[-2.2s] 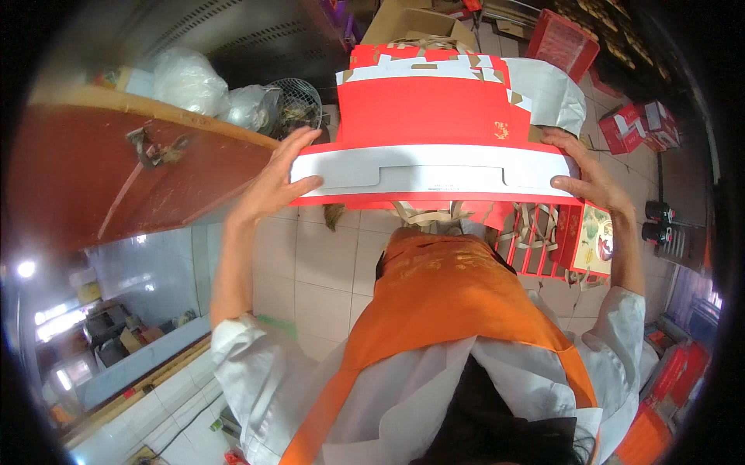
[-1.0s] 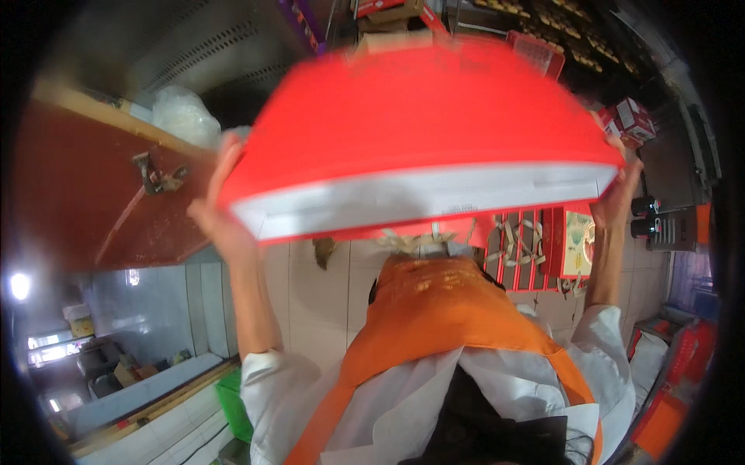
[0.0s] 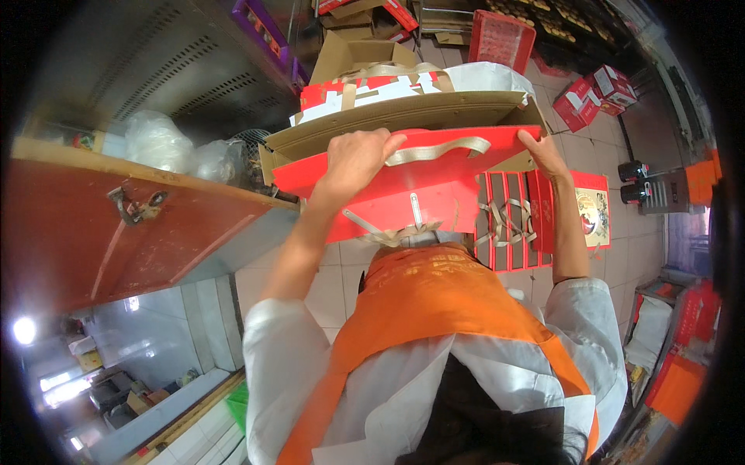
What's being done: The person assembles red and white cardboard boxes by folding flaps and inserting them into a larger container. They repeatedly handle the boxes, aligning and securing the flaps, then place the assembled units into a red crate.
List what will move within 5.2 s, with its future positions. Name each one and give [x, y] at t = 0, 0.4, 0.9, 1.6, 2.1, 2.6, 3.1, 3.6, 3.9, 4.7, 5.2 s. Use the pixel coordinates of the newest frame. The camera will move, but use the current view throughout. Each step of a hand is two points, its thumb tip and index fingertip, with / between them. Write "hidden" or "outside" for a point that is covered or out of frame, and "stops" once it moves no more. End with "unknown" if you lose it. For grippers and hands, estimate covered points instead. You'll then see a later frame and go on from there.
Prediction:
left hand: [398, 143]/[378, 153] [403, 144]/[393, 162] [406, 194]/[417, 171] [381, 125]/[381, 124] [405, 142]/[402, 116] [404, 130]/[399, 122] [408, 133]/[404, 127] [408, 129]/[407, 130] [406, 128]/[407, 128] [408, 135]/[406, 128] [406, 135]/[401, 129]
right hand: [518, 128]/[525, 104] [444, 171]/[447, 121] [469, 158]/[455, 129] [438, 172]/[455, 160] [435, 168]/[452, 157] [495, 147]/[496, 138] [508, 132]/[507, 126] [514, 124]/[522, 124] [510, 134]/[512, 132] [525, 103]/[523, 104] [534, 85]/[539, 72]

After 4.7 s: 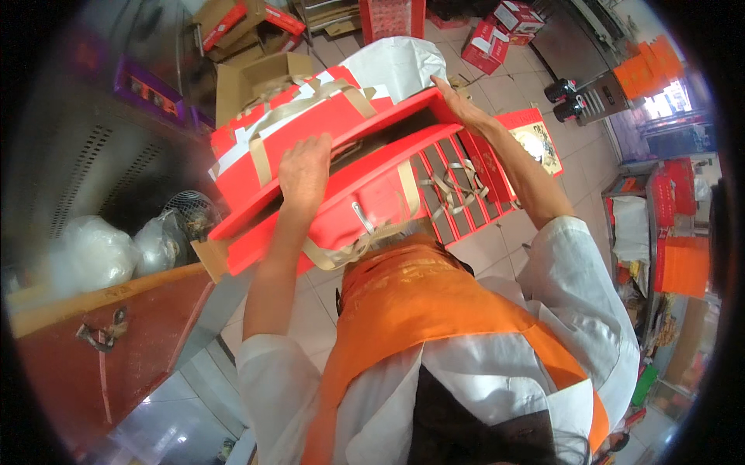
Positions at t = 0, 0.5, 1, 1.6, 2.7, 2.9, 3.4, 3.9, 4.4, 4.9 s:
red gift box with ribbon handles: [346, 169] [341, 168] [326, 179] [318, 186] [332, 192] [331, 191] [330, 193] [338, 174] [341, 169] [340, 165]
left hand: [327, 153]/[322, 147] [325, 155]/[318, 151] [202, 245]/[188, 235] [232, 235]/[218, 222] [247, 257]/[244, 245] [242, 254]/[239, 243] [220, 246]/[221, 238] [312, 170]/[301, 170] [311, 169]/[299, 169] [307, 162]/[296, 162]
right hand: [438, 74]/[435, 74] [443, 54]/[444, 38] [338, 154]/[346, 133] [335, 155]/[348, 136] [340, 165]/[351, 148] [341, 166]/[353, 150] [338, 168]/[349, 149] [363, 138]/[355, 125] [422, 105]/[432, 87] [440, 101]/[447, 89]

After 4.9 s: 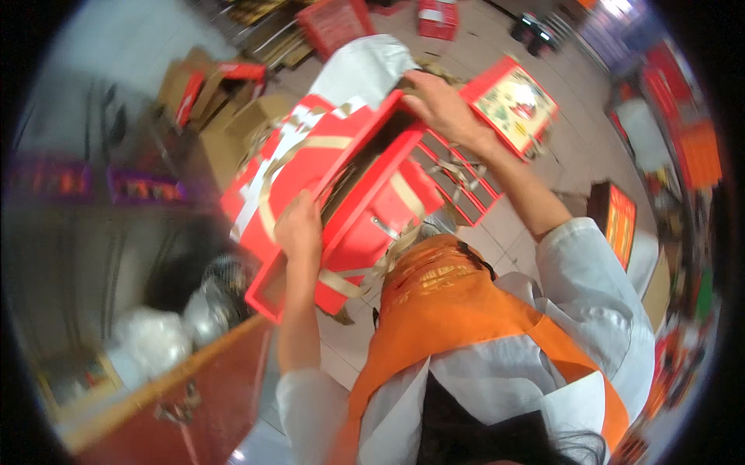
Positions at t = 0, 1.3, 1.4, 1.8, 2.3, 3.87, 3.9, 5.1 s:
red gift box with ribbon handles: [343, 195] hidden hidden hidden [313, 190] [309, 217] [309, 217] [315, 221]
brown tray of red and orange mooncake boxes: [618, 224] [618, 227] [618, 226] [607, 239] [565, 261] [415, 260] [416, 260] [401, 261]
right hand: [410, 97]/[411, 82] [593, 229]/[583, 224] [591, 227]/[587, 224] [582, 266]/[581, 264] [562, 309]/[560, 300] [475, 266]/[462, 266] [475, 267]/[462, 268] [364, 144]/[367, 136]

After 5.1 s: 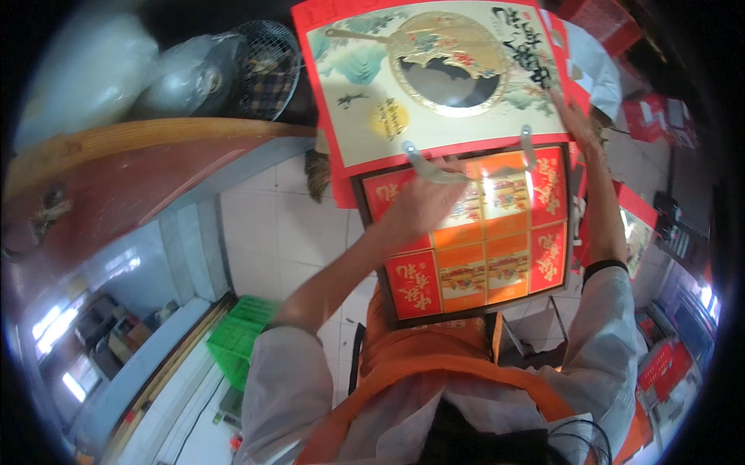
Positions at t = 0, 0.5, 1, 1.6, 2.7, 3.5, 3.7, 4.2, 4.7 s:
red gift box with ribbon handles: [436, 81] [435, 78] [435, 74] [434, 78] [481, 222] [525, 241] [557, 338] hidden [599, 417]
brown tray of red and orange mooncake boxes: [471, 230] [471, 230] [471, 230] [471, 230] [468, 279] [497, 203] [530, 294] outside [593, 409]
left hand: [453, 203]/[466, 187] [327, 138]/[347, 132] [327, 146]/[348, 142] [331, 148]/[338, 143] [276, 304]/[303, 282] [442, 86]/[427, 80] [532, 165]/[506, 224] unknown
right hand: [556, 97]/[555, 95] [563, 102]/[556, 101] [565, 107]/[548, 107] [565, 112]/[550, 111] [652, 252]/[618, 228] [633, 262]/[591, 224] [572, 397]/[518, 376] unknown

